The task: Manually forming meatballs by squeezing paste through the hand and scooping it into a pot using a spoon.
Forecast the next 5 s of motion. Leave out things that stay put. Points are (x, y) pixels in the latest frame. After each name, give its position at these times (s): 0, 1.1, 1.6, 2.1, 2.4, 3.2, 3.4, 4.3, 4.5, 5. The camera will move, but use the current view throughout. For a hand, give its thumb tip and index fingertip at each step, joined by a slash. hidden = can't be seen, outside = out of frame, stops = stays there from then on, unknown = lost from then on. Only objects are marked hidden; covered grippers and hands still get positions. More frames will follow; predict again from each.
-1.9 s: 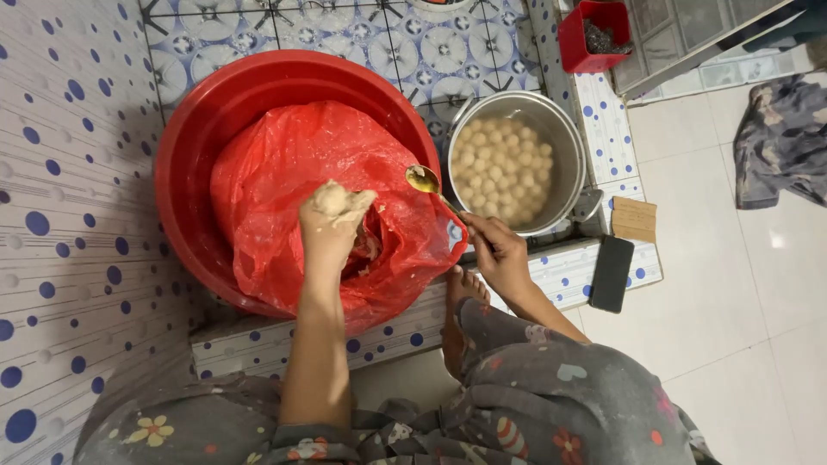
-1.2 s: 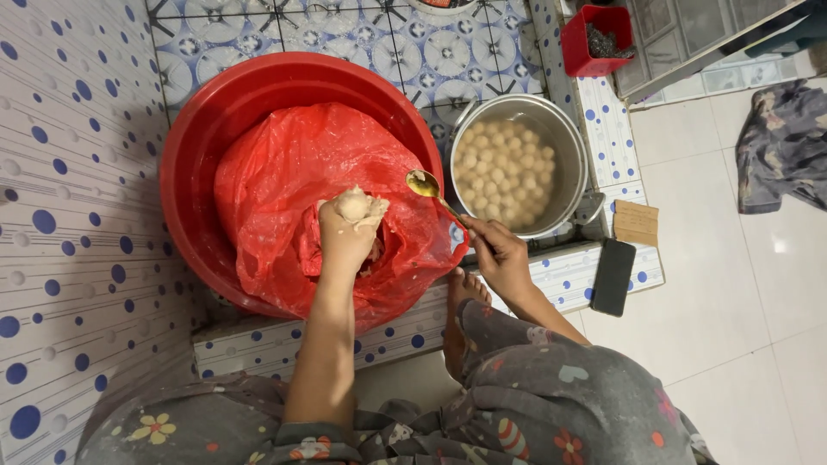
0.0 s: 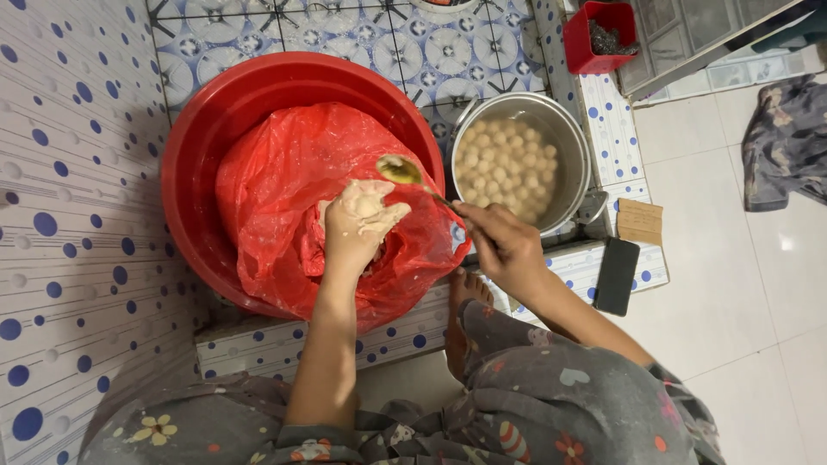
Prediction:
gold spoon: (424, 187) (407, 203) (414, 225) (521, 150) (533, 146) (519, 168) (519, 167) (599, 140) (493, 129) (529, 122)
handful of beige meatball paste: (367, 204) (376, 221) (364, 214) (356, 231) (348, 229) (345, 217) (334, 209) hidden hidden (352, 221)
beige meatball: hidden (370, 210) (391, 213) hidden hidden hidden hidden hidden hidden hidden
left hand: (398, 212)/(382, 192) (401, 212)/(387, 212) (380, 223)/(374, 214) (379, 244)/(367, 232) (362, 234)/(359, 227) (369, 227)/(369, 217) (339, 216)/(348, 215) (361, 227)/(350, 210) (363, 224)/(351, 203) (358, 233)/(356, 233)
right hand: (471, 221)/(458, 207) (464, 235)/(441, 222) (455, 243)/(444, 234) (533, 177)/(531, 166) (547, 176)/(544, 165) (537, 197)/(534, 186) (538, 196)/(535, 185) (584, 176)/(585, 160) (510, 206)/(505, 184) (514, 165)/(506, 170)

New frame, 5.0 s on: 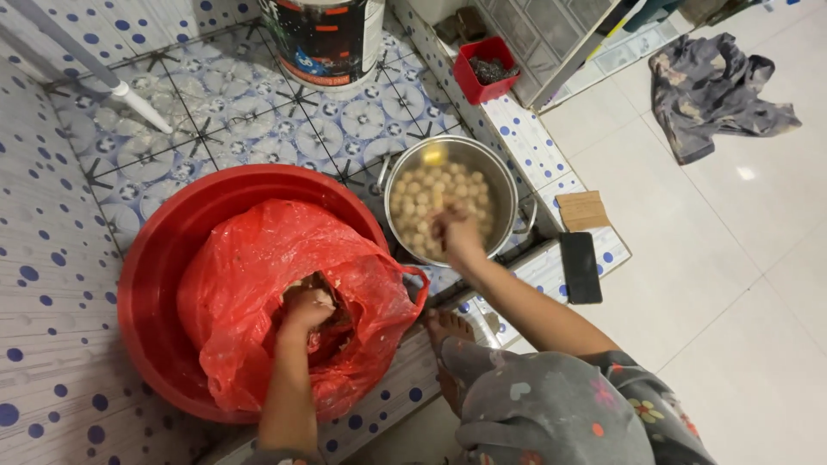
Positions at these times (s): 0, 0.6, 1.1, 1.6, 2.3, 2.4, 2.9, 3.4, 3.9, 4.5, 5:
gold spoon: (438, 174) (344, 331) (380, 271) (384, 240) (368, 247) (367, 248) (383, 236) (354, 252) (301, 304) (342, 303) (433, 208)
handful of beige meatball paste: (318, 301) (311, 322) (307, 317) (298, 323) (297, 311) (298, 310) (296, 312) (296, 317) (307, 323) (313, 305) (306, 308)
beige meatball: hidden hidden hidden hidden hidden hidden hidden hidden (295, 309) (314, 301) hidden
left hand: (327, 311)/(326, 310) (317, 304)/(312, 299) (327, 297)/(309, 301) (304, 294)/(296, 298) (323, 290)/(311, 291) (323, 291)/(312, 293) (319, 296)/(312, 304) (293, 294)/(282, 311) (333, 303)/(318, 297) (327, 296)/(322, 285) (317, 301)/(313, 302)
right hand: (438, 213)/(433, 220) (390, 330)/(374, 331) (426, 283)/(411, 280) (418, 268)/(408, 255) (404, 278)/(396, 267) (404, 278)/(395, 269) (410, 269)/(403, 259) (392, 278)/(380, 268) (364, 306)/(343, 302) (388, 307)/(379, 306) (458, 227)/(451, 221)

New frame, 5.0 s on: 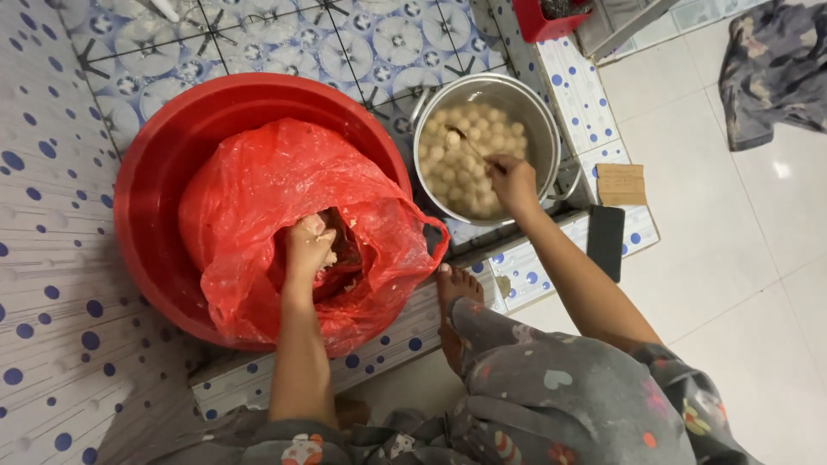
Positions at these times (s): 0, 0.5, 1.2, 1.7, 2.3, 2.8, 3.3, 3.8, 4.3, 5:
gold spoon: (469, 145) (479, 139) (482, 138) (474, 161) (470, 170) (467, 167) (463, 167) (449, 163) (353, 217) (407, 209)
handful of beige meatball paste: (318, 236) (307, 231) (319, 249) (330, 245) (327, 230) (337, 238) (335, 236) (329, 242) (348, 250) (333, 236)
beige meatball: hidden hidden hidden hidden hidden hidden hidden hidden (328, 231) (378, 196)
left hand: (330, 231)/(325, 231) (328, 236)/(294, 239) (313, 232)/(317, 240) (334, 225)/(332, 218) (310, 196)/(332, 216) (365, 226)/(343, 222) (360, 224)/(346, 210) (326, 223)/(341, 238) (368, 237)/(348, 227) (349, 225)/(344, 225)
right hand: (494, 170)/(487, 162) (501, 160)/(497, 153) (505, 158)/(498, 147) (502, 184)/(491, 174) (497, 194)/(488, 187) (493, 193)/(487, 186) (490, 192)/(484, 186) (480, 191)/(475, 182) (420, 236)/(396, 228) (448, 230)/(433, 222)

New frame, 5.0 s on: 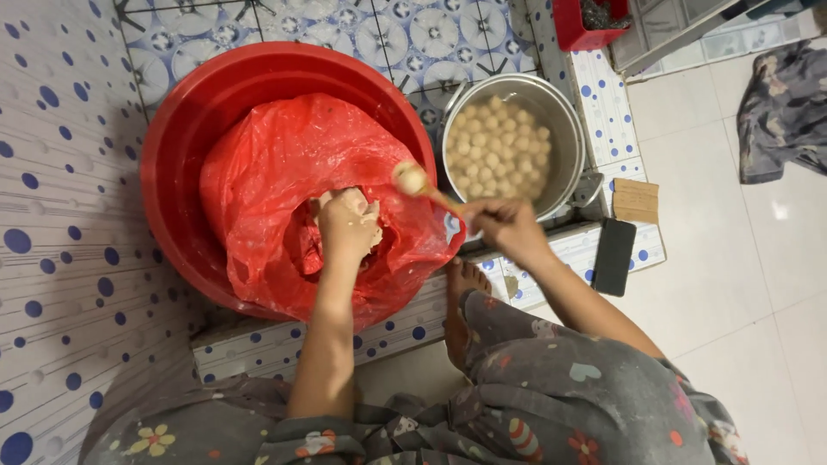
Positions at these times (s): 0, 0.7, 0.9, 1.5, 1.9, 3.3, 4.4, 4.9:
gold spoon: (437, 195) (468, 171) (436, 216) (415, 236) (419, 231) (422, 224) (403, 208) (501, 188)
handful of beige meatball paste: (355, 213) (365, 216) (373, 207) (347, 206) (357, 204) (370, 209) (375, 225) (358, 209)
beige meatball: hidden hidden hidden hidden hidden hidden (367, 201) (479, 168)
left hand: (372, 205)/(367, 204) (381, 197)/(358, 211) (381, 186)/(364, 187) (360, 180)/(349, 180) (388, 190)/(372, 194) (396, 203)/(383, 207) (391, 205)/(383, 203) (372, 195)/(369, 205)
right hand: (474, 220)/(461, 211) (493, 198)/(489, 190) (471, 232)/(461, 225) (455, 251)/(445, 248) (455, 248)/(445, 244) (456, 245)/(447, 240) (450, 231)/(433, 224) (522, 218)/(517, 205)

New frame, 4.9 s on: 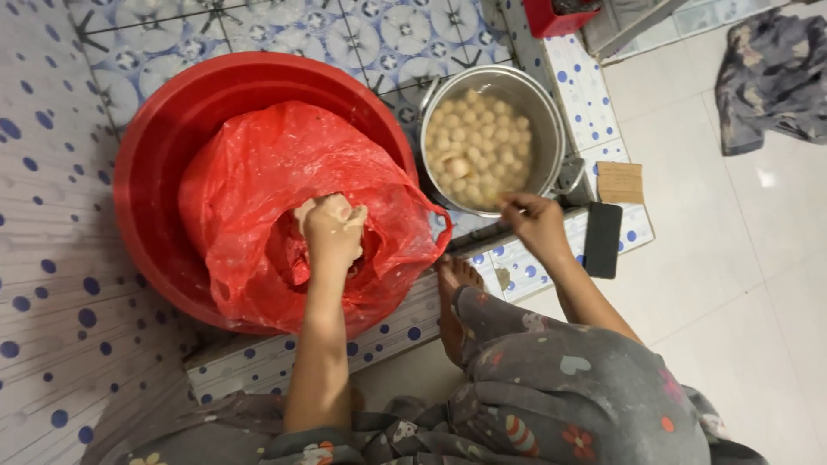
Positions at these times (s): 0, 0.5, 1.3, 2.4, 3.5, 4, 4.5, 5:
gold spoon: (481, 185) (492, 175) (426, 234) (415, 237) (412, 237) (416, 230) (410, 189) (381, 214)
handful of beige meatball paste: (339, 217) (345, 217) (332, 222) (357, 220) (346, 220) (346, 223) (351, 221) (359, 232)
left hand: (352, 202)/(349, 212) (367, 199)/(348, 216) (343, 197)/(339, 202) (385, 224)/(366, 213) (371, 209)/(364, 204) (375, 215)/(360, 217) (380, 222)/(369, 209) (375, 215)/(359, 204)
right hand: (504, 213)/(499, 201) (510, 207)/(506, 196) (461, 248)/(452, 241) (450, 253)/(440, 247) (451, 252)/(439, 247) (455, 247)/(444, 240) (459, 217)/(442, 204) (434, 236)/(413, 229)

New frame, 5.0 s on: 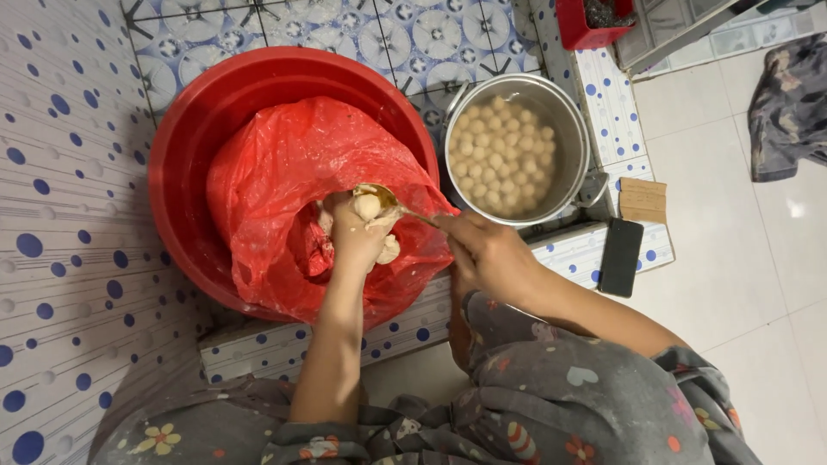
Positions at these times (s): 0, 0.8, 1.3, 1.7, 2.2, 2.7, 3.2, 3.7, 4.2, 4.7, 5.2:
gold spoon: (403, 209) (487, 171) (431, 238) (425, 249) (422, 248) (423, 246) (422, 245) (424, 244) (437, 187) (398, 210) (449, 206)
handful of beige meatball paste: (379, 227) (367, 216) (375, 211) (364, 208) (364, 206) (370, 211) (365, 213) (363, 212) (369, 216) (373, 229) (363, 214)
beige meatball: hidden hidden hidden hidden hidden hidden hidden hidden (364, 212) (357, 212) (422, 190)
left hand: (395, 212)/(380, 200) (386, 214)/(380, 214) (404, 198)/(387, 193) (393, 195)/(386, 194) (388, 199)/(372, 211) (400, 205)/(383, 200) (386, 209)/(382, 208) (393, 219)/(367, 195) (395, 223)/(387, 197) (387, 214)/(367, 205) (381, 214)/(377, 211)
right hand: (455, 233)/(434, 225) (504, 196)/(501, 188) (465, 247)/(454, 244) (468, 260)/(455, 257) (458, 261)/(450, 261) (459, 259)/(450, 258) (458, 258)/(449, 257) (460, 258)/(450, 256) (479, 220)/(468, 209) (450, 234)/(430, 226) (483, 229)/(473, 221)

